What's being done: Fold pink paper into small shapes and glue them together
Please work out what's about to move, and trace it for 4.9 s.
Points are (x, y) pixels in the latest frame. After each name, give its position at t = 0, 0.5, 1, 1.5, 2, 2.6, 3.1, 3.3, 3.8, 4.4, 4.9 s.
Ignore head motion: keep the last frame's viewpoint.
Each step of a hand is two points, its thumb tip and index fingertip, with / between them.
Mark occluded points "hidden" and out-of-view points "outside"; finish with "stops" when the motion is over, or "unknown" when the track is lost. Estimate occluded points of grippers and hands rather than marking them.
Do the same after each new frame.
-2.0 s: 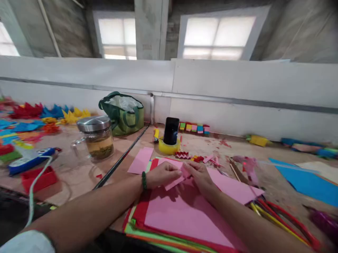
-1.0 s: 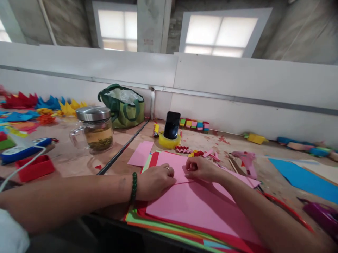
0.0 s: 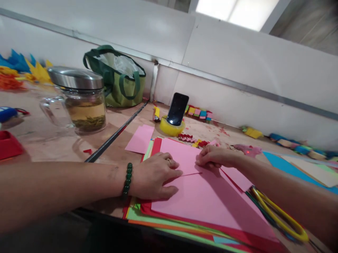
small folded pink paper: (187, 169) (182, 168) (186, 169) (184, 167) (183, 167) (183, 164) (182, 166) (178, 167) (178, 155) (186, 165) (181, 162)
left hand: (177, 190)/(181, 178) (178, 190)/(173, 182) (177, 184)/(169, 182) (174, 168)/(179, 161) (172, 166)/(184, 158) (172, 174)/(180, 178) (180, 162)/(175, 152) (179, 166)/(172, 167) (179, 162)/(178, 165) (174, 171)/(183, 171) (174, 162)/(180, 155)
right hand: (197, 164)/(205, 167) (176, 165)/(184, 167) (194, 161)/(203, 163) (194, 167)/(187, 166) (188, 162)/(186, 164) (190, 176)/(187, 143) (189, 154)/(189, 158) (187, 154)/(183, 142) (188, 159)/(182, 147) (190, 155)/(184, 156) (190, 163)/(183, 159)

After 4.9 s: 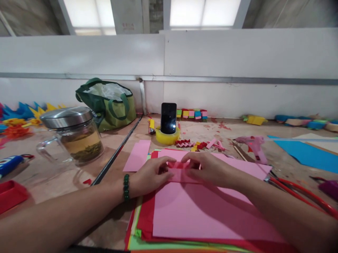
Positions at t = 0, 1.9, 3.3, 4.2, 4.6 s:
small folded pink paper: (180, 172) (182, 157) (181, 156) (184, 164) (182, 165)
left hand: (172, 174)/(177, 164) (185, 165)/(184, 166) (178, 146)/(182, 157) (178, 163)/(175, 161) (168, 154)/(171, 156)
right hand: (189, 171)/(181, 168) (192, 147)/(194, 141) (194, 150)/(192, 136) (185, 162)/(181, 153) (188, 168)/(181, 155)

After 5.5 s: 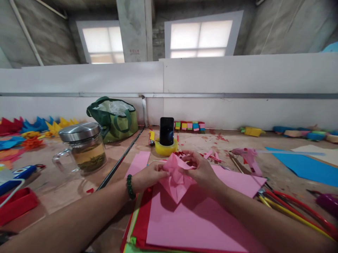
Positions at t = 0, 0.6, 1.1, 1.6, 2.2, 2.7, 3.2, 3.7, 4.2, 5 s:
small folded pink paper: (176, 177) (172, 177) (174, 184) (176, 189) (177, 200) (175, 203) (174, 200) (174, 200) (174, 199) (174, 189)
left hand: (173, 178)/(174, 179) (159, 177)/(164, 174) (173, 180)/(170, 183) (167, 181)/(174, 180) (167, 188)/(170, 187) (173, 190)/(172, 189) (173, 186)/(173, 187) (171, 186)/(175, 187) unknown
right hand: (180, 169)/(181, 154) (184, 167)/(185, 159) (184, 176)/(188, 178) (192, 181)/(186, 180) (192, 183)/(184, 185) (188, 181)/(175, 169) (180, 183)/(173, 162) (182, 183)/(173, 165) (179, 178)/(174, 163) (179, 171)/(179, 170)

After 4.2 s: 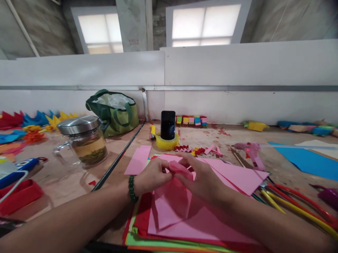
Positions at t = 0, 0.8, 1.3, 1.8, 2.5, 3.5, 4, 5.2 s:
small folded pink paper: (176, 192) (176, 182) (181, 186) (177, 183) (178, 190) (175, 188) (176, 189) (183, 190)
right hand: (181, 171)/(175, 156) (181, 165)/(180, 164) (181, 165)/(180, 166) (181, 167)/(183, 171) (180, 171)/(179, 168) (181, 168)/(181, 173) (180, 169)/(182, 172) (186, 175)/(187, 180)

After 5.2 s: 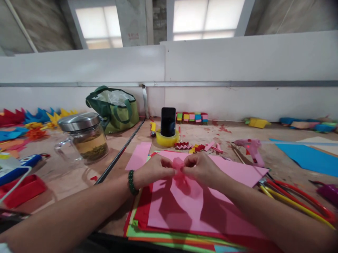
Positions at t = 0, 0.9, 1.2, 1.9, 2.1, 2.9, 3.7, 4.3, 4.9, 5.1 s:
small folded pink paper: (182, 186) (179, 193) (180, 193) (179, 195) (178, 193) (176, 187) (179, 186) (180, 182) (185, 187) (186, 187)
left hand: (177, 174)/(171, 176) (167, 175)/(174, 176) (167, 175)/(173, 176) (168, 175)/(172, 180) (173, 176)/(182, 163) (176, 182)/(186, 161) (180, 160)/(192, 152) (176, 154)/(183, 154) (193, 197)/(185, 189) (195, 203)/(188, 194)
right hand: (185, 171)/(186, 176) (176, 171)/(176, 173) (180, 170)/(176, 172) (178, 172)/(177, 172) (177, 166)/(177, 170) (183, 162)/(178, 165) (186, 165)/(181, 167) (190, 166)/(186, 169) (187, 173)/(187, 178) (189, 175)/(187, 179)

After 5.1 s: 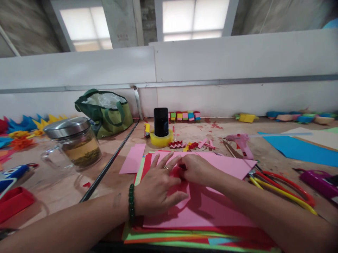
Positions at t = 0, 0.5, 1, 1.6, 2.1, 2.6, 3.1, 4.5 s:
small folded pink paper: (180, 184) (177, 170) (171, 156) (174, 169) (173, 169) (174, 166) (174, 167) (174, 174)
left hand: (188, 199)/(182, 191) (178, 179)/(179, 160) (178, 169)/(177, 162) (163, 173)/(166, 177) (163, 166)/(171, 170) (163, 164)/(170, 169) (162, 164)/(171, 164) (162, 171)/(166, 169)
right hand: (183, 173)/(182, 176) (184, 160)/(181, 160) (177, 153)/(179, 156) (176, 162)/(173, 153) (181, 164)/(173, 165) (180, 161)/(176, 158) (180, 159)/(179, 158) (184, 164)/(176, 165)

